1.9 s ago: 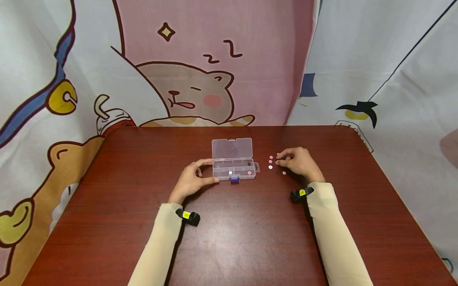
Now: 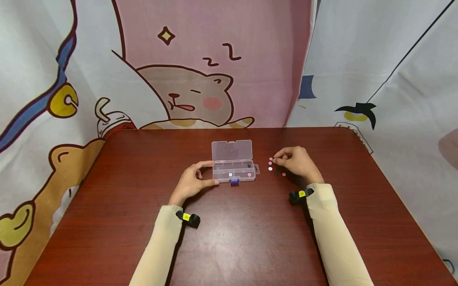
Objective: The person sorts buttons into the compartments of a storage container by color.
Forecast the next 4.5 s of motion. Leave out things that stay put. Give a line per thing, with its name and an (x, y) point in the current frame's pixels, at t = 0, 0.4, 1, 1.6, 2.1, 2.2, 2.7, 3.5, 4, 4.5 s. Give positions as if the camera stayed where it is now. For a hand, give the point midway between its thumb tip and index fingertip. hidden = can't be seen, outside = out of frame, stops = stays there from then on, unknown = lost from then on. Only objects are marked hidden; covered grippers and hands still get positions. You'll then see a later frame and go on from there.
small dark button: (274, 159) (271, 158) (266, 158) (259, 159) (256, 159) (256, 159) (253, 159) (246, 159) (249, 167) (249, 167)
right hand: (280, 161) (278, 160) (273, 160) (265, 161) (263, 161) (263, 161) (259, 161) (252, 161) (262, 153) (267, 150)

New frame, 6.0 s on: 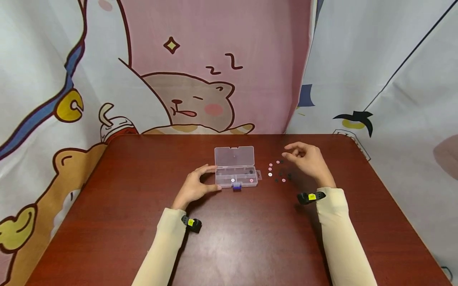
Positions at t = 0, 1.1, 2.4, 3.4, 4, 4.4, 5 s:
small black button: (284, 162) (284, 162) (282, 162) (281, 161) (279, 159) (276, 158) (268, 159)
right hand: (289, 152) (288, 162) (287, 163) (288, 162) (286, 160) (282, 159) (274, 160)

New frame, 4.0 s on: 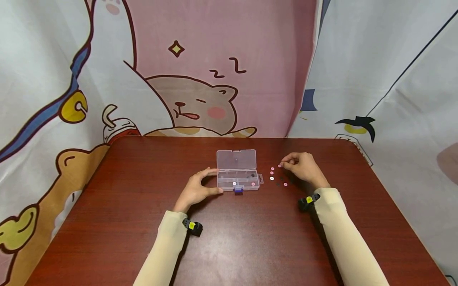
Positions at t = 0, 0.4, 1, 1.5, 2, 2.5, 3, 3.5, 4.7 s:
small black button: (281, 163) (278, 162) (270, 162) (262, 162) (255, 163) (250, 164) (247, 174) stops
right hand: (288, 164) (284, 163) (276, 164) (267, 164) (260, 165) (255, 166) (256, 166) (262, 161) (281, 172)

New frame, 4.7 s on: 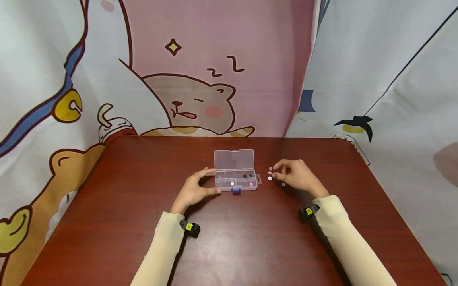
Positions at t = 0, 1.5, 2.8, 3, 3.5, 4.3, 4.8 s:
small pink button: (283, 184) (283, 185) (278, 181) (276, 178) (269, 174) (254, 173) (248, 173)
right hand: (279, 173) (289, 186) (284, 182) (283, 181) (276, 177) (260, 175) (255, 175)

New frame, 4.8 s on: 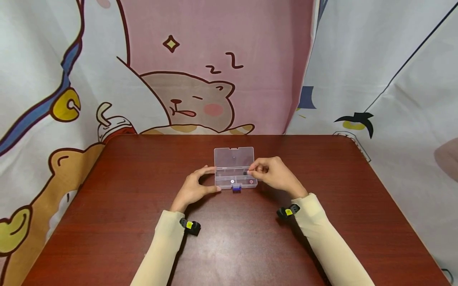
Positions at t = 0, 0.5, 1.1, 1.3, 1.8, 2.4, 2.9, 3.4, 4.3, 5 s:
small pink button: (248, 171) (246, 182) stops
right hand: (255, 173) (256, 173) (264, 168) (268, 168) (274, 172) (280, 180) (282, 183) stops

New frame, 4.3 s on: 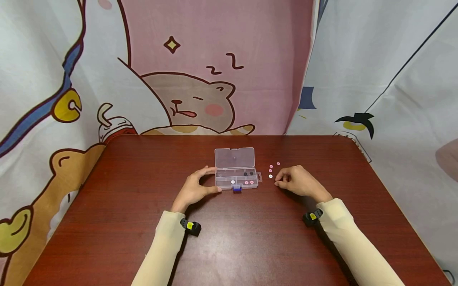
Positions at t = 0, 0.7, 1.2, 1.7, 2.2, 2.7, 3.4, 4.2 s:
small black button: (276, 182) (276, 182) (274, 182) (274, 182) (270, 178) (265, 174) (255, 168) (251, 165)
right hand: (282, 184) (282, 185) (281, 184) (281, 183) (277, 180) (272, 177) (262, 171) (257, 168)

